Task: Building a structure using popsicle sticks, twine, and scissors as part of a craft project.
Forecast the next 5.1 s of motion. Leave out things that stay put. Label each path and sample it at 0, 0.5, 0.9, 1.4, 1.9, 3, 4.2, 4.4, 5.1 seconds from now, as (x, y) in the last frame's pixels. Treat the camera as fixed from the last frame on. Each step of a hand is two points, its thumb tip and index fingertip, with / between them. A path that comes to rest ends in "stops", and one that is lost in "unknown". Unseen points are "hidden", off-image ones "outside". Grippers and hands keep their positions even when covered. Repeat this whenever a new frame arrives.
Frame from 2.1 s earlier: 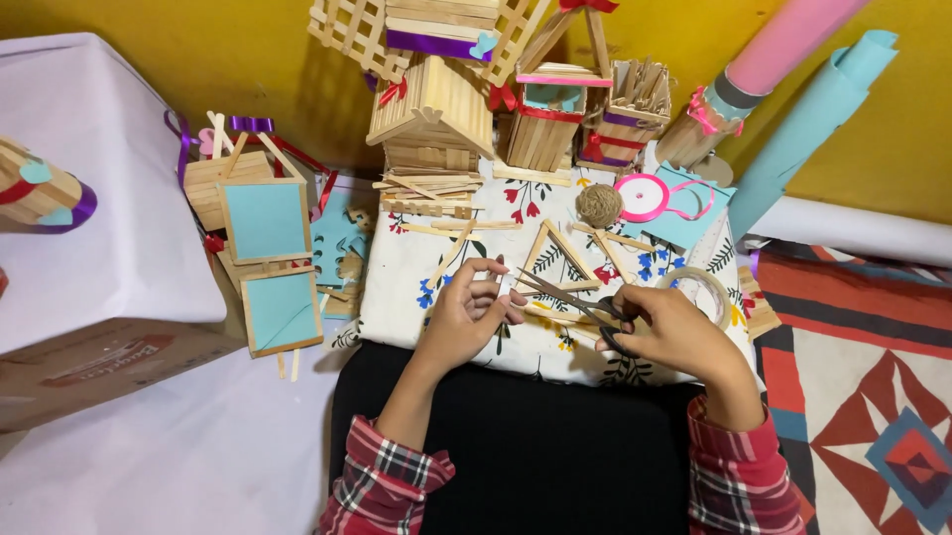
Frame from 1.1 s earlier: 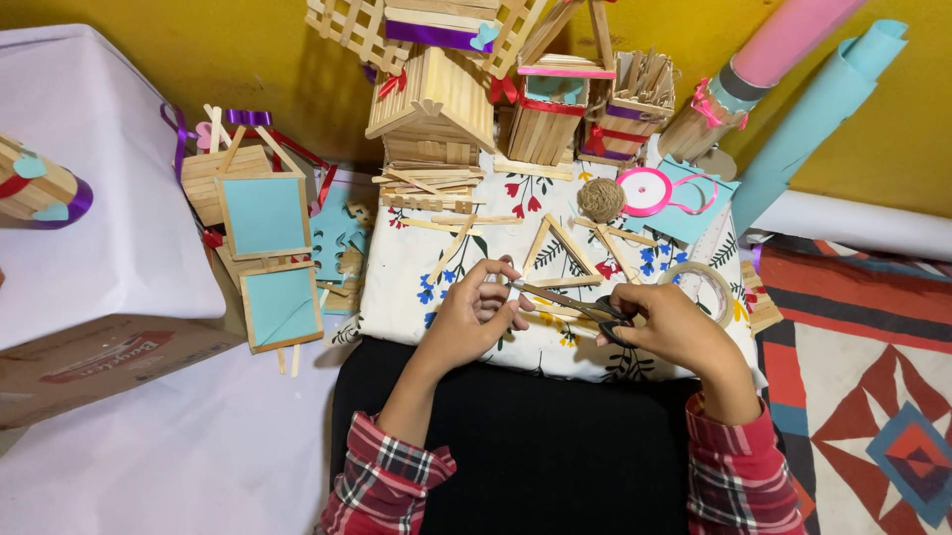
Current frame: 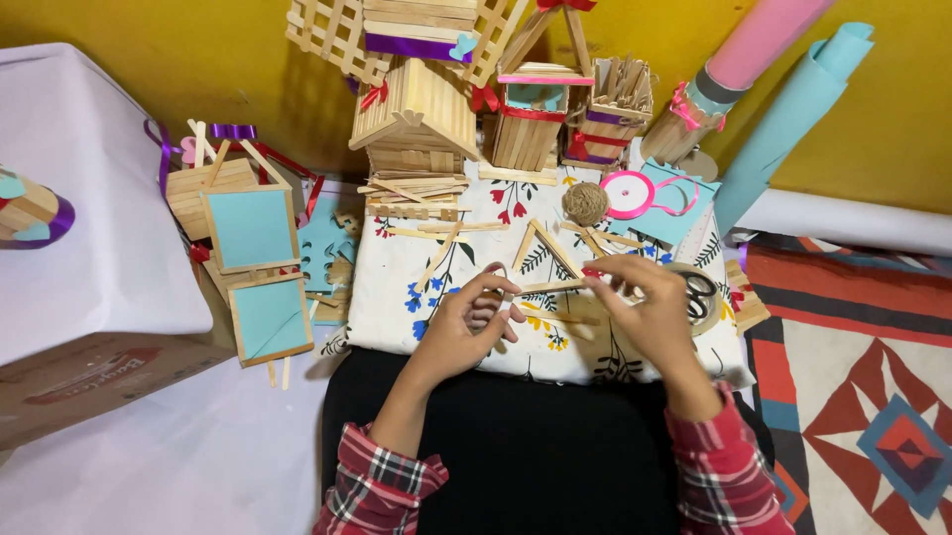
small thin tape roll: (492, 288) (491, 289) (432, 264) (435, 272) stops
wooden popsicle stick: (553, 314) (553, 314) (553, 314) (556, 317) (568, 277) (552, 290) (524, 261) (520, 262) (513, 260)
left hand: (505, 316)/(517, 294) (509, 320)/(525, 295) (455, 287)/(471, 255) (519, 317)/(519, 313) (519, 294)/(524, 292) (513, 297)/(521, 297) (502, 300)/(500, 290) stops
right hand: (588, 281)/(586, 265) (537, 302)/(536, 299) (607, 325)/(596, 290) (596, 328)/(584, 297) (614, 268)/(633, 242) (579, 270)/(599, 239) (555, 226)/(559, 192) (545, 222)/(554, 185) (537, 227)/(550, 185)

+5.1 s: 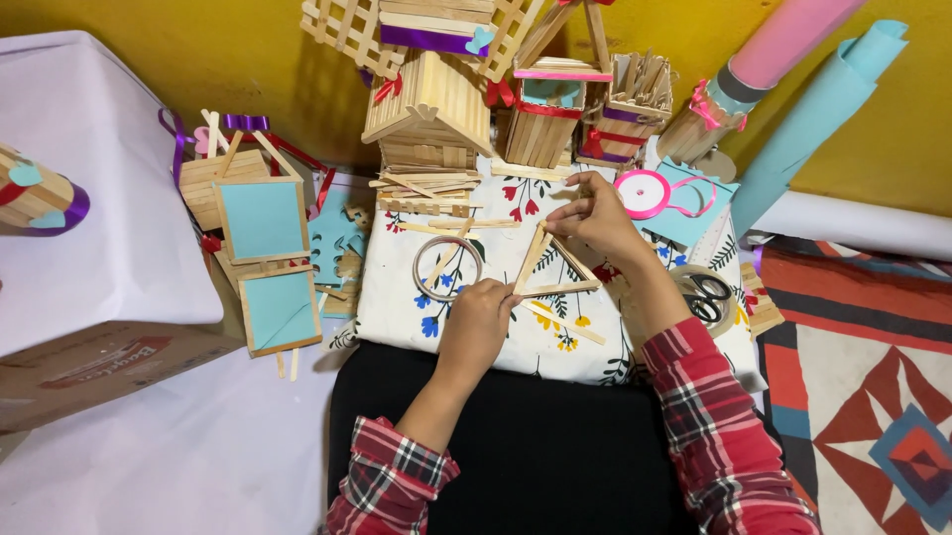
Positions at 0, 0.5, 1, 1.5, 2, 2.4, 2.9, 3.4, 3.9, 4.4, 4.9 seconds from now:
right hand: (552, 226)/(566, 184) (549, 226)/(555, 190) (543, 226)/(550, 197) (540, 226)/(547, 196) (551, 238)/(533, 209) (561, 238)/(545, 213) (559, 238)/(546, 216) (557, 235)/(543, 206) (554, 238)/(544, 198) (551, 235)/(545, 195) (550, 233)/(547, 190)

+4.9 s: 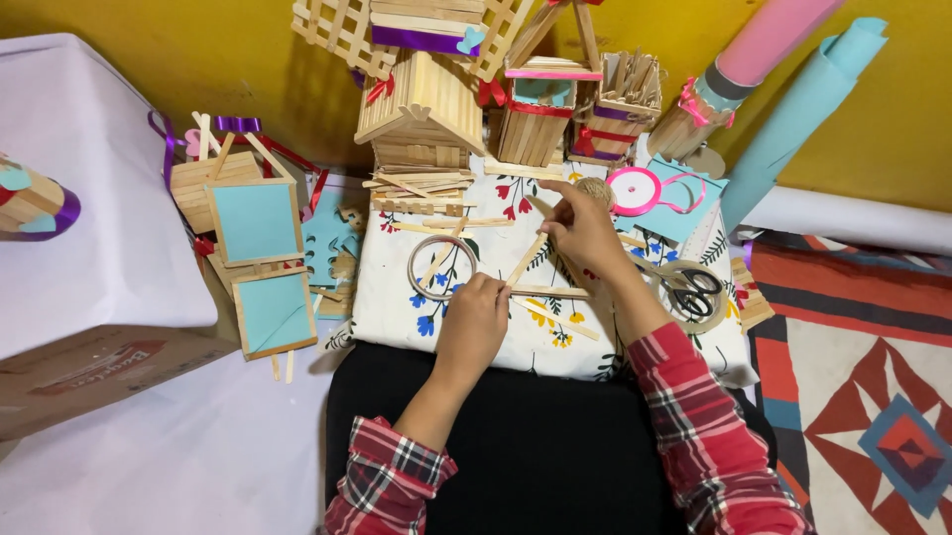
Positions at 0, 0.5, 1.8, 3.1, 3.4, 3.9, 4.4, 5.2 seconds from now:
small thin tape roll: (442, 267) (442, 267) (442, 267) (442, 267) (442, 267) (445, 259) (492, 256) (512, 275)
wooden popsicle stick: (525, 262) (528, 252) (537, 246) stops
wooden popsicle stick: (561, 320) (540, 313) (535, 293) (552, 277) (537, 288) (547, 311) (577, 321) (577, 321)
left hand: (507, 288)/(504, 288) (506, 281)/(502, 279) (521, 286)/(525, 286) (522, 290)/(523, 291) (514, 287)/(514, 289) (488, 265)/(475, 259) (503, 288)/(500, 278) (519, 292)/(520, 267)
right hand: (543, 229)/(539, 186) (574, 333)/(558, 296) (538, 289)/(540, 290) (545, 282)/(566, 290) (551, 288)/(547, 283) (548, 315)/(545, 311) (533, 287)/(531, 267) (694, 288)/(685, 274)

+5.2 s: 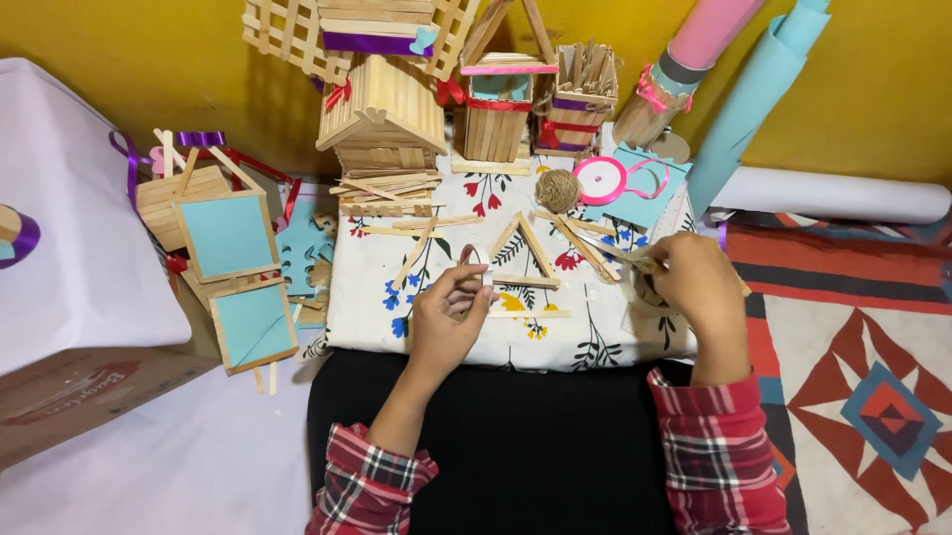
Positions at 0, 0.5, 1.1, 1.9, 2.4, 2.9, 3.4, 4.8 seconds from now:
black-handled scissors: (637, 260) (634, 230) (548, 290) (559, 287) (566, 288) (631, 247) (636, 260) (636, 260)
small thin tape roll: (473, 273) (472, 273) (468, 278) (470, 276) (473, 276) (472, 271) (485, 276) (423, 264)
left hand: (486, 290)/(485, 266) (483, 291)/(480, 266) (480, 290)/(479, 267) (486, 293)/(488, 272) (488, 301)/(492, 295) (479, 298)/(484, 269) (492, 301)/(504, 274) (516, 309)/(517, 293)
right hand: (661, 273)/(652, 260) (659, 269)/(660, 251) (583, 311)/(585, 296) (597, 309)/(593, 295) (602, 303)/(598, 282) (648, 279)/(669, 251) (577, 258)/(582, 240) (560, 320)/(554, 296)

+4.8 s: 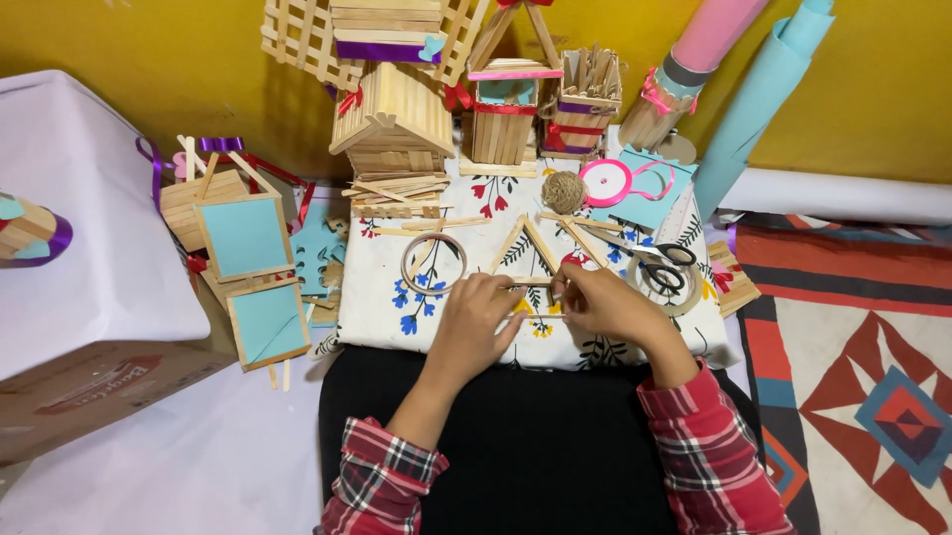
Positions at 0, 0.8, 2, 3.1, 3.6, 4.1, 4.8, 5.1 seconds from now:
wooden popsicle stick: (537, 315) (518, 284) (514, 289) (505, 281) (505, 275) (487, 276) (479, 294) (477, 289)
left hand: (524, 310)/(525, 295) (488, 280)/(489, 275) (510, 293)/(510, 286) (482, 282)/(480, 277) (474, 266)/(464, 264) (503, 281)/(502, 284) (513, 290)/(507, 294) (513, 289)/(506, 294)
right hand: (567, 321)/(562, 298) (550, 284)/(554, 247) (525, 294)/(524, 292) (540, 290)/(532, 287) (542, 287)/(530, 288) (532, 288)/(519, 287) (527, 290)/(521, 280) (526, 294)/(522, 282)

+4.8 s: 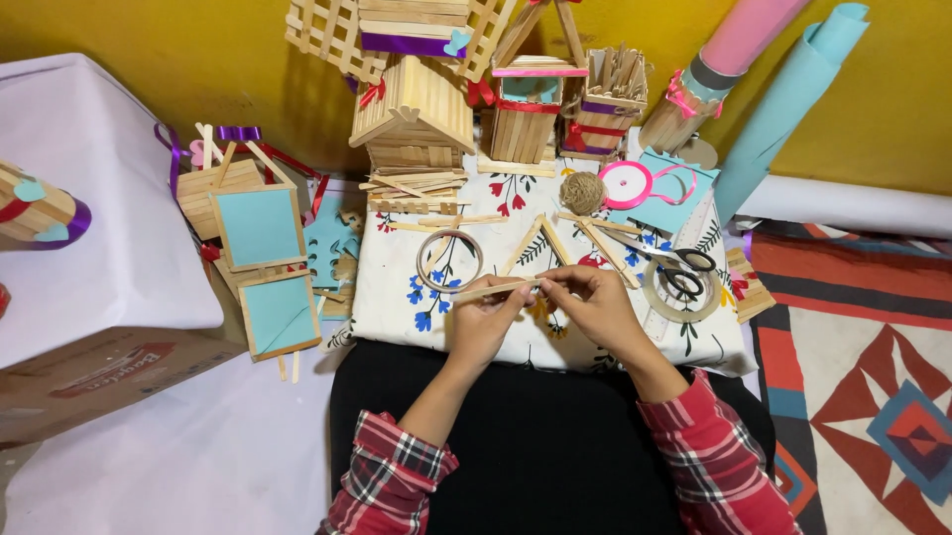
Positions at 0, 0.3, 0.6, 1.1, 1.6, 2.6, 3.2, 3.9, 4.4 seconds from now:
wooden popsicle stick: (494, 290) (491, 285) (493, 287) (492, 289) (493, 282) (491, 290) (488, 286) (501, 263) (558, 283)
left hand: (529, 287)/(523, 292) (529, 286)/(521, 291) (529, 290)/(522, 294) (531, 293)/(524, 295) (526, 291)/(520, 293) (529, 293)/(522, 296) (524, 286)/(515, 295) (515, 284)/(511, 284) (536, 321)/(540, 313)
right hand: (543, 288)/(537, 277) (542, 292)/(538, 279) (539, 295)/(537, 283) (538, 299)/(536, 288) (539, 298)/(536, 287) (536, 297)/(534, 287) (537, 281)/(537, 281) (613, 266)/(620, 268) (597, 260)/(588, 254)

